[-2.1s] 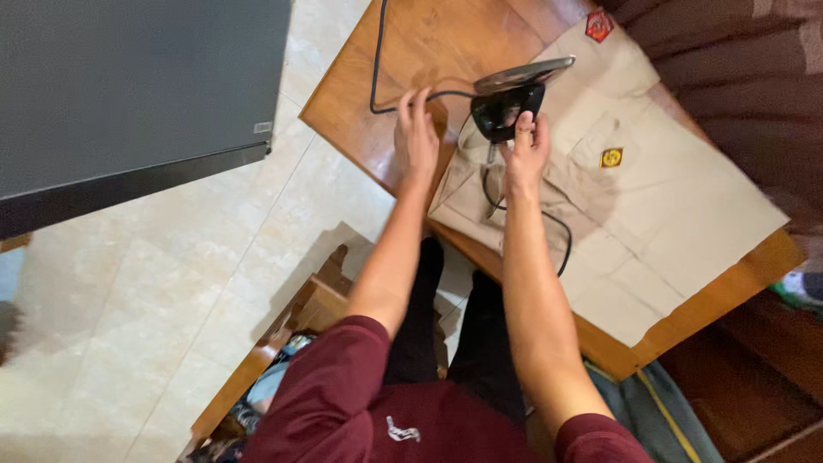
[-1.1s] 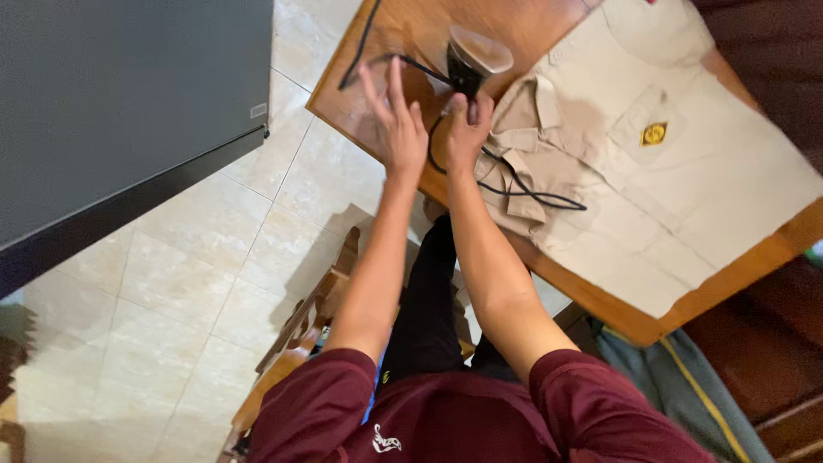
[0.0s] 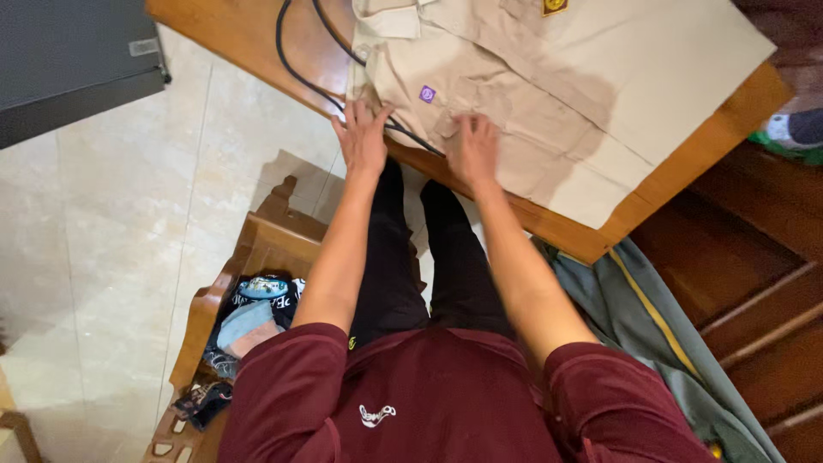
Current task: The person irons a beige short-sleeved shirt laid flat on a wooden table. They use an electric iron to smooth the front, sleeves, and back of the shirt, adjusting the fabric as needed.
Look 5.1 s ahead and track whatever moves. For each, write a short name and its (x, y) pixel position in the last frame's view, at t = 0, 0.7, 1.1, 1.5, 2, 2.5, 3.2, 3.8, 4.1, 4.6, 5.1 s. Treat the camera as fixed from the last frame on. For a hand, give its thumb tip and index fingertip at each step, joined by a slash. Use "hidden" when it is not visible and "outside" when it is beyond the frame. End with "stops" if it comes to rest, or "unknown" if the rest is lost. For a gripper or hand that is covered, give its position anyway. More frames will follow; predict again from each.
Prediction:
beige short-sleeved shirt: (553, 84) (501, 95) (536, 135) (632, 117) (600, 127) (562, 61) outside outside outside (513, 3) (529, 9)
left hand: (374, 138)/(389, 111) (481, 172)/(493, 131) (546, 130)/(545, 130) (803, 148)/(777, 137) (711, 43)/(694, 37) outside (494, 69)/(502, 39) (473, 46)/(476, 39) (487, 52)/(493, 38) (563, 125)/(606, 78) (553, 109)/(597, 82)
right hand: (452, 149)/(458, 124) (520, 170)/(530, 150) (684, 210)/(690, 179) outside outside outside (546, 100)/(570, 78) (575, 89)/(619, 61) (599, 100)/(631, 115) (637, 112)/(653, 118) (645, 143)/(635, 149)

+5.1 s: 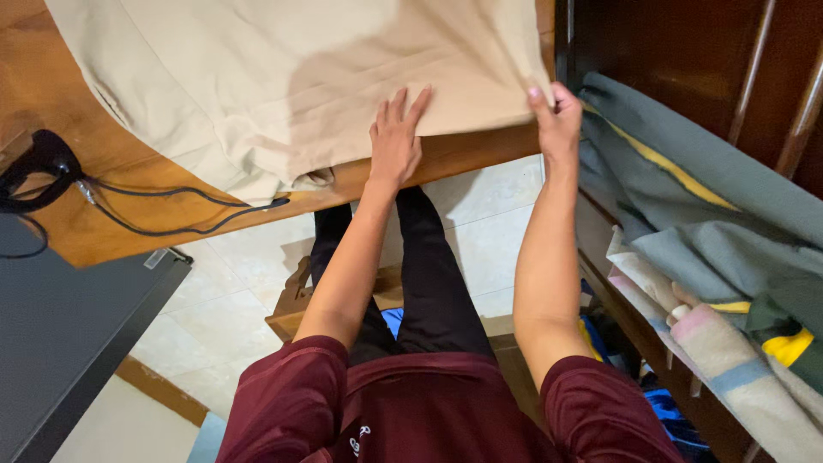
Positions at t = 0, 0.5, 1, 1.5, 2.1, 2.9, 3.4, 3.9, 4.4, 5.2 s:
black electric iron: (35, 171) (35, 171) (35, 171) (35, 171) (35, 171) (35, 171) (35, 171) outside (153, 167) (259, 127)
beige short-sleeved shirt: (321, 71) (306, 79) (338, 70) (389, 50) (351, 70) (347, 49) (313, 54) (307, 62) stops
left hand: (409, 138)/(425, 89) (398, 156)/(392, 113) (371, 157)/(352, 122) (236, 168)/(225, 177) (212, 212)/(157, 196) (240, 191)/(206, 162) (179, 191)/(142, 176) (93, 250)/(57, 246) (129, 207)/(119, 195) (205, 167)/(174, 137)
right hand: (531, 91)/(530, 99) (435, 109)/(437, 80) (405, 110)/(418, 63) (340, 140)/(326, 124) (292, 204)/(306, 197) (258, 185)/(242, 145) (178, 180)/(162, 160) outside (122, 171)/(158, 166) (233, 158)/(242, 137)

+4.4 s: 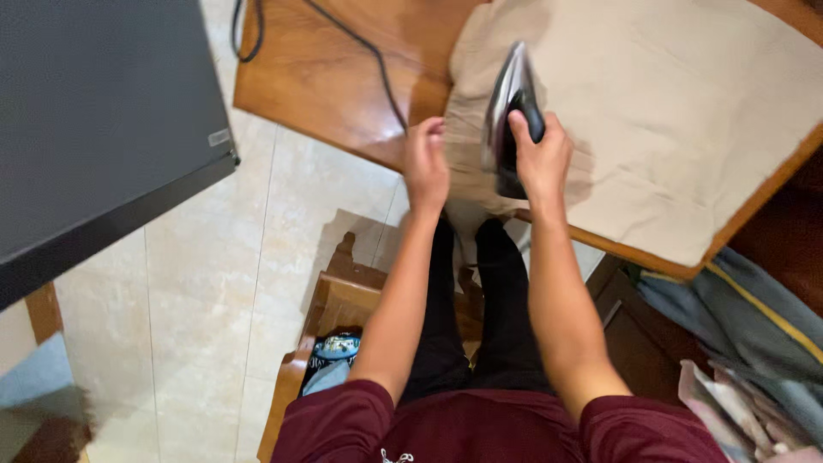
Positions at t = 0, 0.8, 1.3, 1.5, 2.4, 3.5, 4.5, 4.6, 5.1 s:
black electric iron: (514, 122) (563, 143) (537, 137) (540, 126) (536, 134) (478, 131) (479, 117) stops
left hand: (435, 135)/(436, 119) (458, 138)/(468, 101) (436, 129)/(440, 95) (474, 147)/(473, 127) (561, 160)/(539, 135) (489, 119)/(472, 106) (492, 105)/(475, 91) stops
right hand: (515, 111)/(532, 126) (531, 152)/(549, 142) (511, 137)/(532, 125) (510, 138)/(530, 123) (538, 143)/(535, 147) (481, 126)/(494, 119) (484, 114)/(496, 111) (479, 115)/(492, 111) (478, 115)/(489, 115)

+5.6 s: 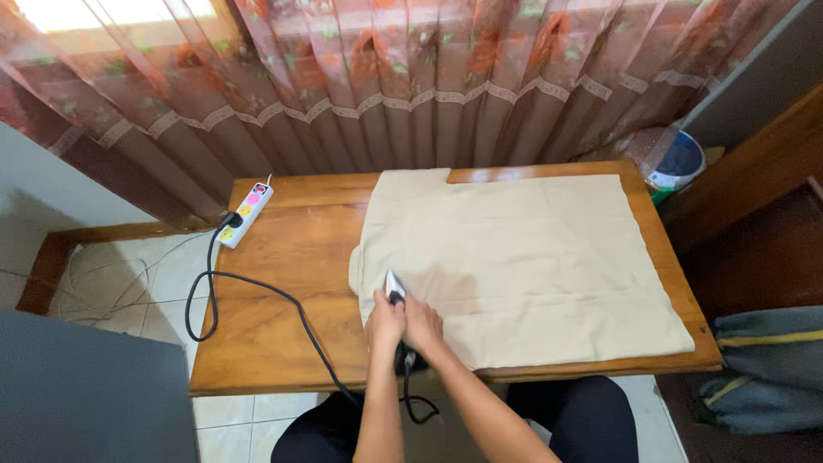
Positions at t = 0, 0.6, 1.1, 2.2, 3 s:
black electric iron: (400, 316) (399, 326) (399, 325) (427, 323) (452, 324)
left hand: (400, 302)/(385, 296) (399, 314)/(382, 310) (398, 312)/(384, 308) (423, 306)/(420, 305) (422, 320)/(415, 301)
right hand: (396, 309)/(406, 304) (396, 319)/(405, 313) (396, 318)/(405, 311) (429, 316)/(439, 315) (447, 311)/(461, 310)

